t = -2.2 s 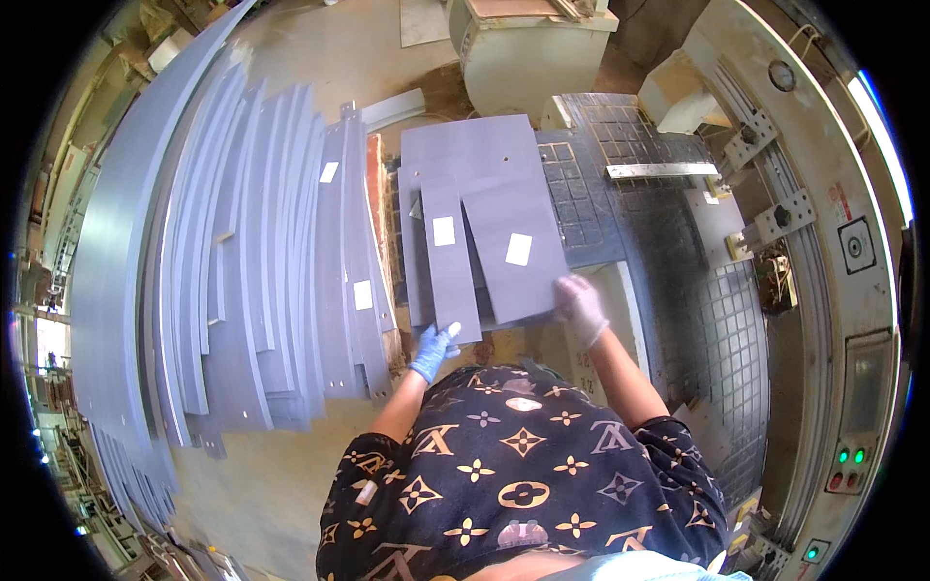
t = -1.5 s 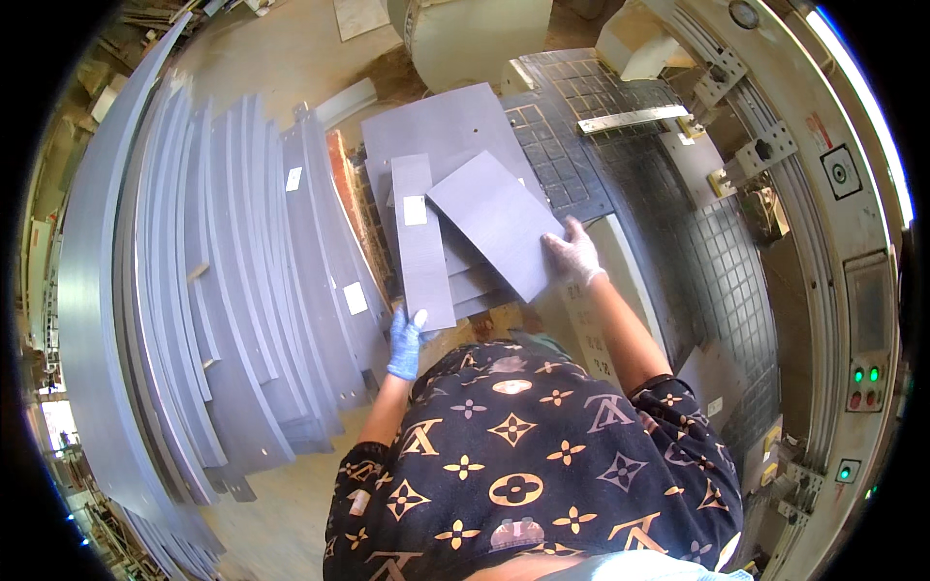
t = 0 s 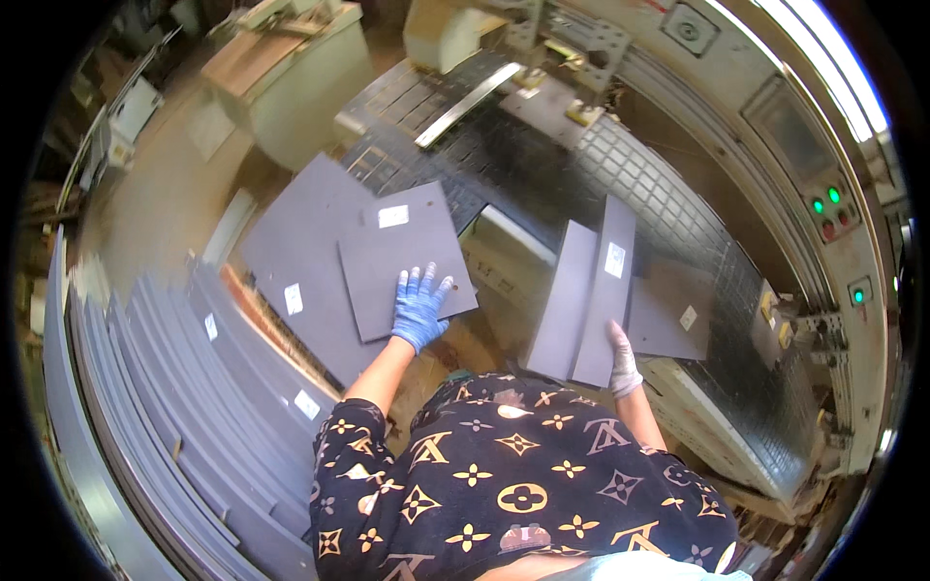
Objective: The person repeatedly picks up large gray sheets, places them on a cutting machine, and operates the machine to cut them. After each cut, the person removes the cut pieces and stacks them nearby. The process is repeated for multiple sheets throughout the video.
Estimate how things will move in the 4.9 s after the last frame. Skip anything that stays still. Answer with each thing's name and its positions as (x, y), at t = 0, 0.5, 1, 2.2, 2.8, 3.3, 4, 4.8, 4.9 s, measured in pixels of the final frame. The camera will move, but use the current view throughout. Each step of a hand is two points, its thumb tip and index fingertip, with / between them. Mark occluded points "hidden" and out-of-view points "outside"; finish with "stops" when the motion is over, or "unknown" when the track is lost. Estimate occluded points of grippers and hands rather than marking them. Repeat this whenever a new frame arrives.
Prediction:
narrow gray strip with label: (606, 290) (673, 313) (677, 332) (677, 435) (607, 508) (640, 527) (670, 543) hidden hidden
small gray rectangular panel: (561, 301) (647, 310) (649, 306) (708, 406) (672, 508) (689, 523) (703, 536) hidden hidden
notched gray square panel: (405, 261) (472, 192) (509, 152) stops
notched gray square panel: (548, 110) (548, 110) (554, 112) (607, 169) (720, 430) (722, 469) (678, 440) stops
left hand: (445, 317)/(449, 279) (516, 231)/(531, 214) (563, 167)/(554, 140) (589, 195)/(584, 199) (713, 404)/(707, 404) (699, 462)/(681, 463) (693, 394)/(691, 396) (563, 432)/(551, 427) (552, 421)/(539, 416)
right hand: (611, 324)/(600, 320) (668, 346)/(660, 337) (667, 360)/(655, 355) (665, 443)/(657, 435) (607, 510)/(607, 496) unknown

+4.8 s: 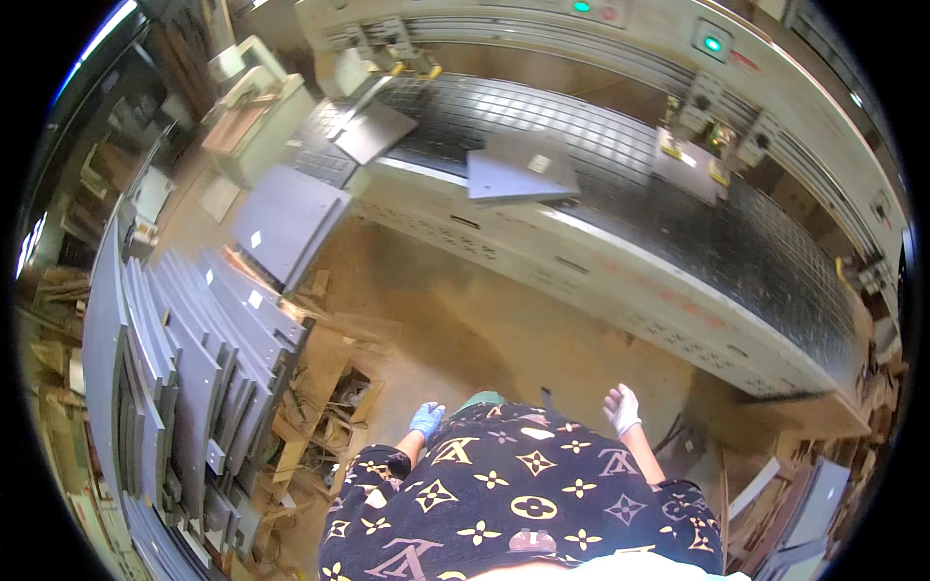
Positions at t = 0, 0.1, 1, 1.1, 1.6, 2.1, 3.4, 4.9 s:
notched gray square panel: (375, 134) (375, 134) (369, 129) (369, 130) (375, 125) (403, 100) stops
notched gray square panel: (525, 167) (525, 167) (525, 167) (525, 167) (525, 167) (525, 167) (523, 172) (659, 152)
notched gray square panel: (687, 166) (687, 166) (687, 166) (687, 166) (687, 166) (687, 166) (687, 166) (714, 253)
left hand: (443, 407)/(437, 405) (423, 391)/(418, 391) (371, 183)/(354, 163) (370, 182)/(355, 162) (389, 170)/(375, 153) (427, 118)/(410, 111) (458, 97)/(459, 77) (630, 172)/(623, 145)
right hand: (618, 385)/(617, 385) (596, 359)/(596, 358) (470, 173)/(471, 170) (444, 151)/(448, 144) (469, 105)/(476, 97) (423, 162)/(433, 155) (564, 181)/(575, 184) (705, 277)/(700, 281)

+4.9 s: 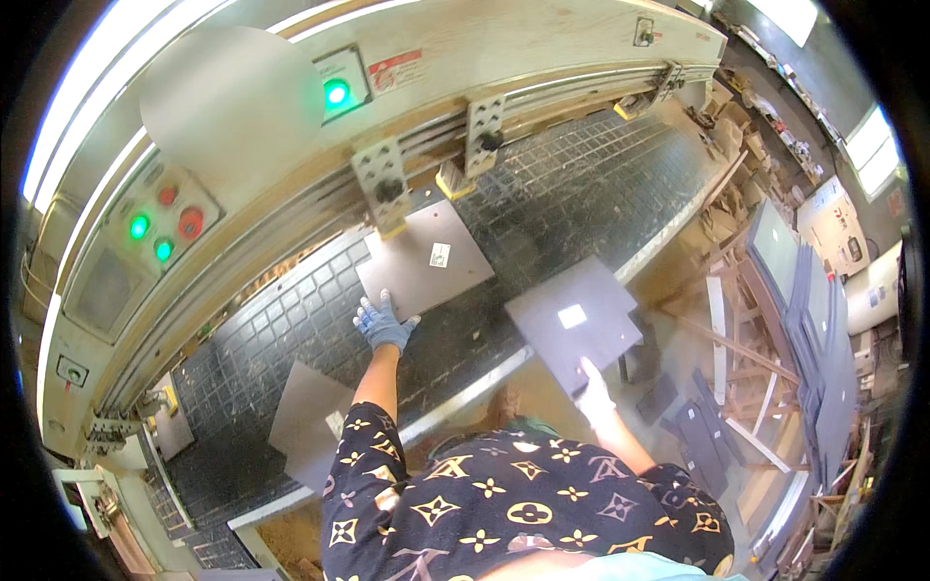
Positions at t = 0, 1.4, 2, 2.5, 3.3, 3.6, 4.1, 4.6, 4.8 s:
notched gray square panel: (426, 260) (482, 252) stops
notched gray square panel: (312, 421) (312, 421) (312, 421) (312, 421) (331, 359) (336, 373) (411, 350) (413, 376) (413, 376)
notched gray square panel: (574, 322) (632, 412) (707, 323) (642, 356) hidden hidden hidden hidden hidden
large gray panel with corner holes: outside outside outside outside outside outside (186, 500) (187, 499) (198, 501)
left hand: (417, 319)/(382, 291) (448, 230)/(434, 201) (529, 449)/(508, 432) (449, 530)/(425, 527) (313, 547)/(302, 546) (257, 566)/(251, 574) (212, 569)/(211, 575) (219, 570)/(212, 576) (228, 556)/(221, 553)
right hand: (583, 359)/(578, 356) (633, 426)/(626, 426) (682, 390)/(673, 394) (576, 418)/(571, 418) (327, 426)/(334, 428) (337, 428)/(340, 433) (473, 401)/(480, 400) (337, 447)/(344, 431) (291, 459)/(292, 440)

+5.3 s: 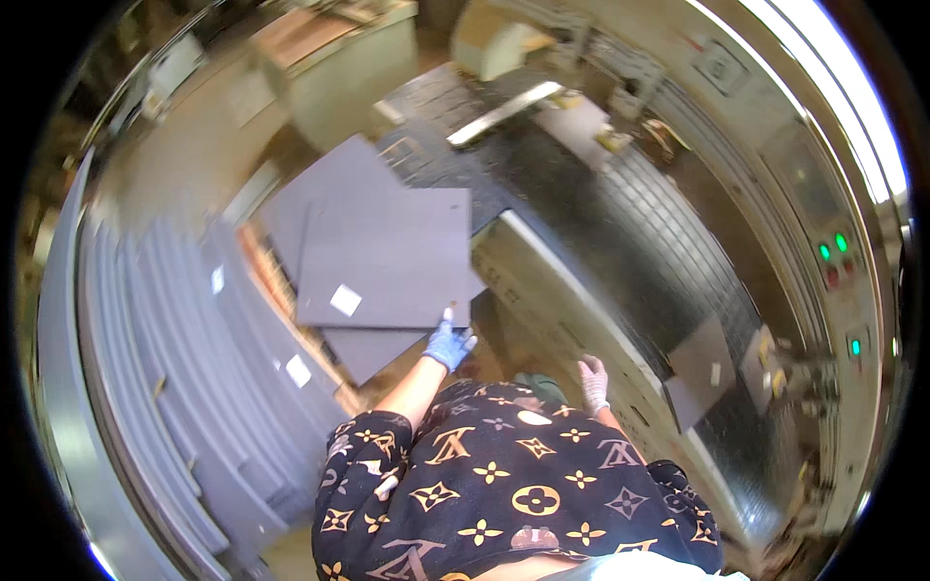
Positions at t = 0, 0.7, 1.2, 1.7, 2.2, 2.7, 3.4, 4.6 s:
notched gray square panel: (577, 129) (577, 129) (577, 129) (583, 123) (622, 248) (625, 278) (625, 278) (621, 290)
large gray panel with corner holes: (385, 257) (428, 242) (429, 247) (427, 249) (455, 237) (547, 183) (557, 145) (590, 141)
left hand: (448, 307)/(463, 314) (512, 254)/(508, 240) (380, 288)/(346, 279) (379, 306)/(345, 287) (402, 278)/(367, 256) (557, 270)/(549, 227) (569, 216)/(569, 179) (593, 278)/(599, 255)
right hand: (581, 364)/(584, 357) (627, 308)/(627, 302) (575, 182)/(581, 162) (535, 141)/(535, 129) (605, 327)/(611, 313) (633, 352)/(645, 349) (644, 351)/(660, 350) (633, 348)/(626, 344)

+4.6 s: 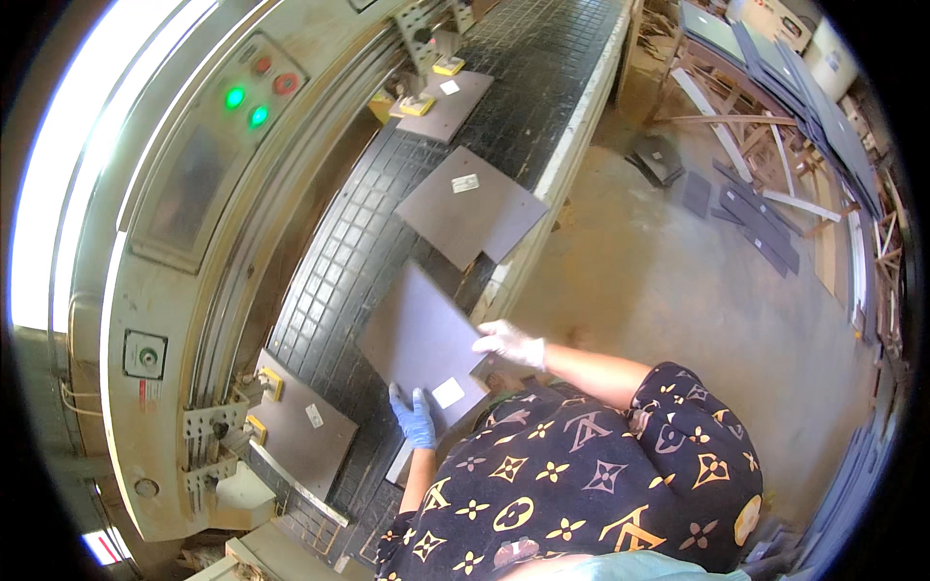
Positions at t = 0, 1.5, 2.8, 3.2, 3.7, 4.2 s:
notched gray square panel: (423, 343) (447, 103) (447, 103) (447, 103) (449, 109) (494, 115)
notched gray square panel: (443, 105) (676, 162) hidden hidden hidden hidden
notched gray square panel: (469, 206) (500, 178) (495, 178) (473, 204) (454, 216) (452, 217)
left hand: (425, 386)/(399, 380) (554, 217)/(523, 209) (569, 186)/(543, 172) (544, 231)/(512, 220) (530, 236)/(499, 240) (549, 159)/(522, 142)
right hand: (484, 341)/(481, 342) (706, 149)/(704, 154) (467, 141)/(459, 133) (505, 127)/(495, 126) (458, 148)/(452, 139) (550, 93)/(534, 82)

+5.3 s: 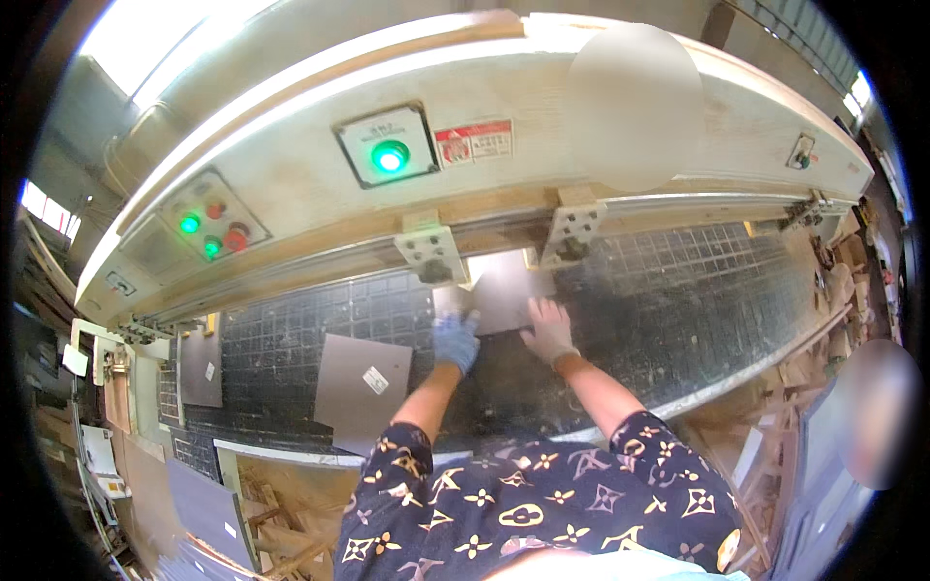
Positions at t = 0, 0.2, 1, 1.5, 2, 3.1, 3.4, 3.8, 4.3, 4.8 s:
large gray rectangular sheet: (208, 511) (208, 511) (208, 511) (208, 511) (208, 511) (185, 490) (172, 437) (193, 424) (177, 431) (170, 397)
large gray rectangular sheet: hidden hidden hidden hidden hidden (169, 532) (169, 532) (209, 505) (157, 512) (162, 463)
left hand: (479, 339)/(477, 313) (482, 293)/(479, 270) (411, 417)/(391, 402) (422, 579)/(425, 580) (323, 573)/(327, 572) (211, 508)/(215, 505) (224, 495)/(218, 493) (258, 550)/(265, 548) (201, 521)/(197, 527) (236, 469)/(237, 484)
right hand: (528, 334)/(537, 302) (548, 372)/(552, 346) (528, 427)/(521, 409) (374, 501)/(362, 489) (326, 515)/(323, 503) (238, 468)/(217, 456) (215, 451)/(209, 442) (237, 433)/(236, 420) (219, 442)/(218, 431) (211, 430)/(213, 417)

